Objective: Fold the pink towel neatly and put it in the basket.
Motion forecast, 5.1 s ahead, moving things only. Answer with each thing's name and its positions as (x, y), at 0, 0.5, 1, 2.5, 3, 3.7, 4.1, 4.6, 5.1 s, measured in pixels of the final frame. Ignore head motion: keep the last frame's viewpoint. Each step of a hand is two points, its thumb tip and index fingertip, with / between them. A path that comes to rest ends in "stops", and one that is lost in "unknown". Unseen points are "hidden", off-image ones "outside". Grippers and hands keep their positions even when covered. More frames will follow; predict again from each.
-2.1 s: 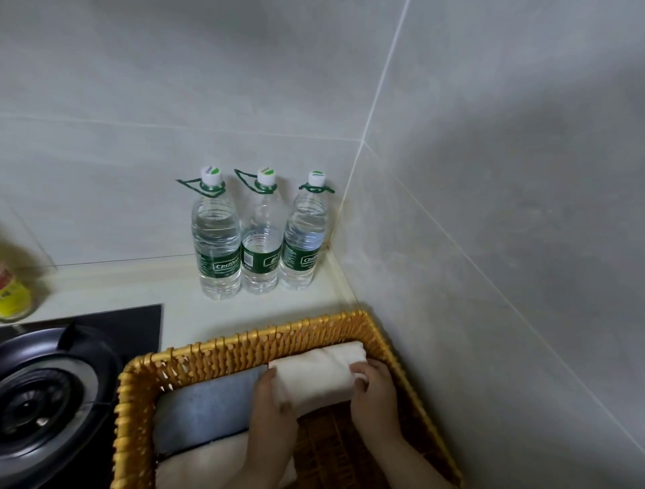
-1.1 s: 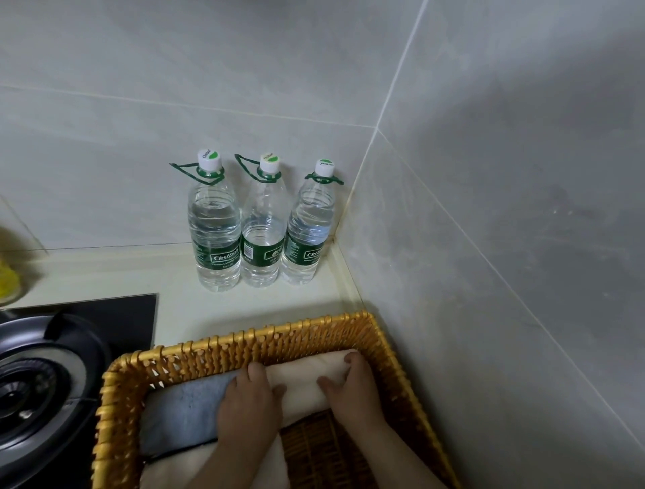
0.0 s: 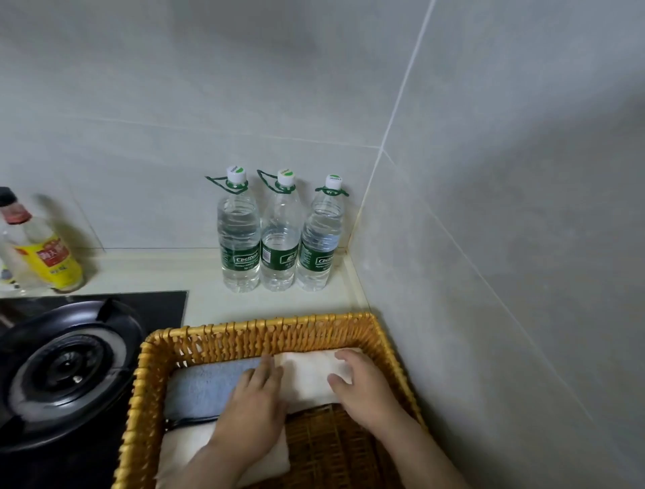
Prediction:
folded white towel: (312, 377) (362, 469) hidden hidden hidden hidden hidden hidden hidden
left hand: (288, 390)/(282, 353) outside unknown
right hand: (329, 372)/(333, 348) (229, 464)/(209, 455) unknown

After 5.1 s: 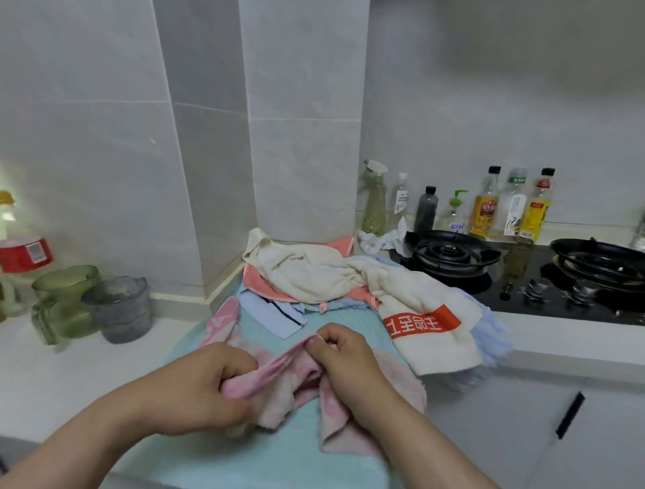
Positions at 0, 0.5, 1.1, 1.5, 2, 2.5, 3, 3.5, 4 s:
pink patterned towel: (297, 381) (266, 410) (270, 388) (283, 384) (282, 392) (282, 395) (278, 396) (277, 394) (288, 393)
left hand: (251, 408)/(227, 395) (119, 415)/(148, 427) (194, 315)/(184, 307) (285, 361)/(282, 344) (289, 364)/(292, 362) (283, 377)/(288, 365) (279, 368)/(288, 365) (274, 366)/(279, 367) (277, 378)/(284, 374)
right hand: (306, 343)/(310, 357) (327, 353)/(324, 370) (333, 345)/(349, 334) (302, 370)/(288, 359) (296, 355)/(282, 359) (292, 358)/(286, 357) (290, 358)/(272, 365) (287, 360)/(295, 366) (309, 379)/(288, 362)

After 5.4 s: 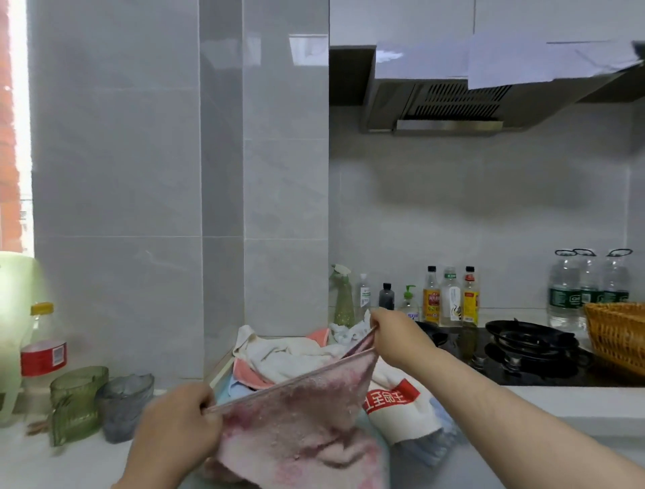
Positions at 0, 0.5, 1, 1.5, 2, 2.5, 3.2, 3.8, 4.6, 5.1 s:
pink patterned towel: (297, 429) (276, 369) (270, 362) (313, 376) (288, 405) (299, 422) (292, 427) (300, 431) (305, 435) (306, 437)
left hand: (210, 414)/(205, 422) (166, 279)/(167, 281) (142, 238)/(153, 257) (162, 248)/(164, 262) (193, 309)/(198, 314) (239, 367)/(252, 358) (203, 458)/(194, 469) outside/(191, 482) (183, 476)/(188, 474) outside
right hand: (389, 331)/(376, 333) (379, 279)/(384, 296) (405, 243)/(406, 255) (435, 233)/(423, 236) (386, 305)/(377, 304) (362, 363)/(355, 347) (353, 436)/(353, 440) outside/(372, 468) (398, 488)/(406, 482) outside

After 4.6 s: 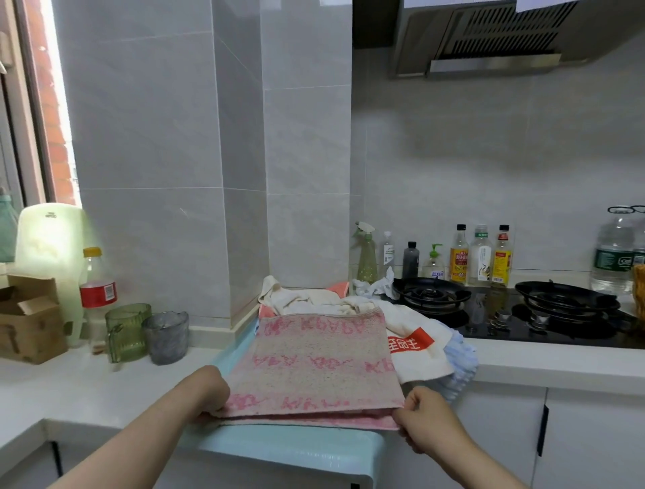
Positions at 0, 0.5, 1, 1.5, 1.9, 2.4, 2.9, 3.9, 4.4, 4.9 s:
pink patterned towel: (317, 368) (318, 369) (318, 370) (310, 384) (299, 417) (295, 430) (300, 402) (284, 393) (290, 393) (278, 393)
left hand: (213, 392)/(217, 391) (217, 403)/(222, 403) (217, 402)/(224, 400) (191, 440)/(207, 417) (182, 443)/(169, 456) (202, 402)/(197, 413) (233, 356)/(231, 369) (222, 350)/(211, 337) (286, 399)/(280, 369) (322, 370)/(318, 358)
right hand: (402, 418)/(409, 413) (412, 430)/(412, 422) (408, 426)/(413, 420) (416, 434)/(402, 421) (419, 441)/(416, 445) (407, 390)/(398, 393) (386, 364)/(374, 369) (361, 353)/(366, 356) (367, 388)/(353, 363) (344, 354)/(337, 320)

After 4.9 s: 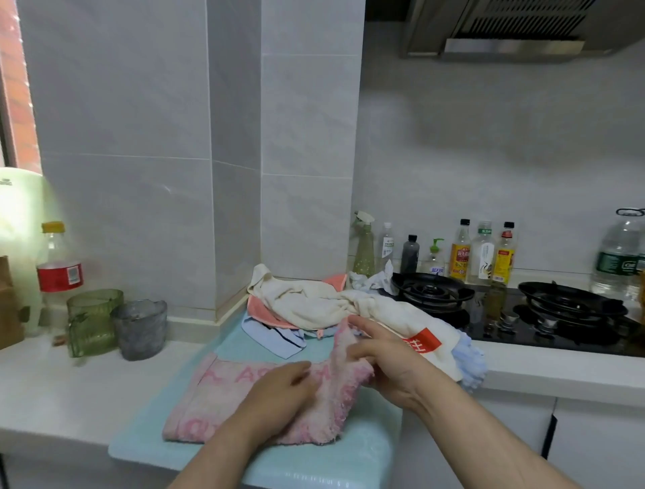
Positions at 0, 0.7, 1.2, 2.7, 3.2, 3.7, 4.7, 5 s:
pink patterned towel: (267, 401) (267, 401) (233, 392) (222, 399) (266, 365) (290, 393) (288, 409) (286, 411)
left hand: (319, 376)/(314, 360) (281, 373)/(292, 348) (203, 372)/(222, 337) (222, 359)/(224, 317) (250, 330)/(263, 314) (251, 379)/(252, 368) (257, 399)/(252, 391) (259, 403)/(259, 387)
right hand: (346, 358)/(339, 319) (314, 414)/(306, 391) (278, 408)/(270, 370) (272, 390)/(244, 343) (291, 369)/(303, 346) (341, 393)/(329, 387) (327, 407)/(320, 391) (319, 409)/(316, 387)

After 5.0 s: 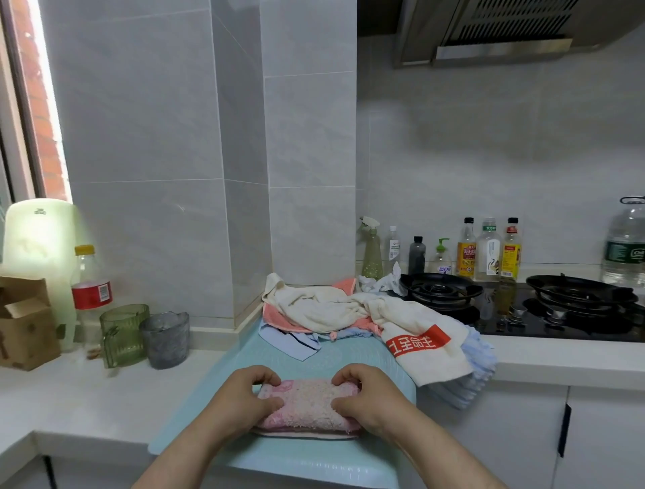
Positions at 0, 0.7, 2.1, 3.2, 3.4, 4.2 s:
pink patterned towel: (306, 406) (307, 389) (307, 375) (334, 322) (377, 269) (627, 192)
left hand: (281, 400)/(280, 386) (280, 391)/(272, 362) (271, 382)/(275, 351) (295, 333)/(301, 305) (336, 280)/(338, 254) (572, 205)/(564, 176)
right hand: (336, 403)/(332, 384) (337, 395)/(342, 366) (346, 386)/(340, 347) (371, 332)/(368, 304) (424, 278)/(415, 250) outside

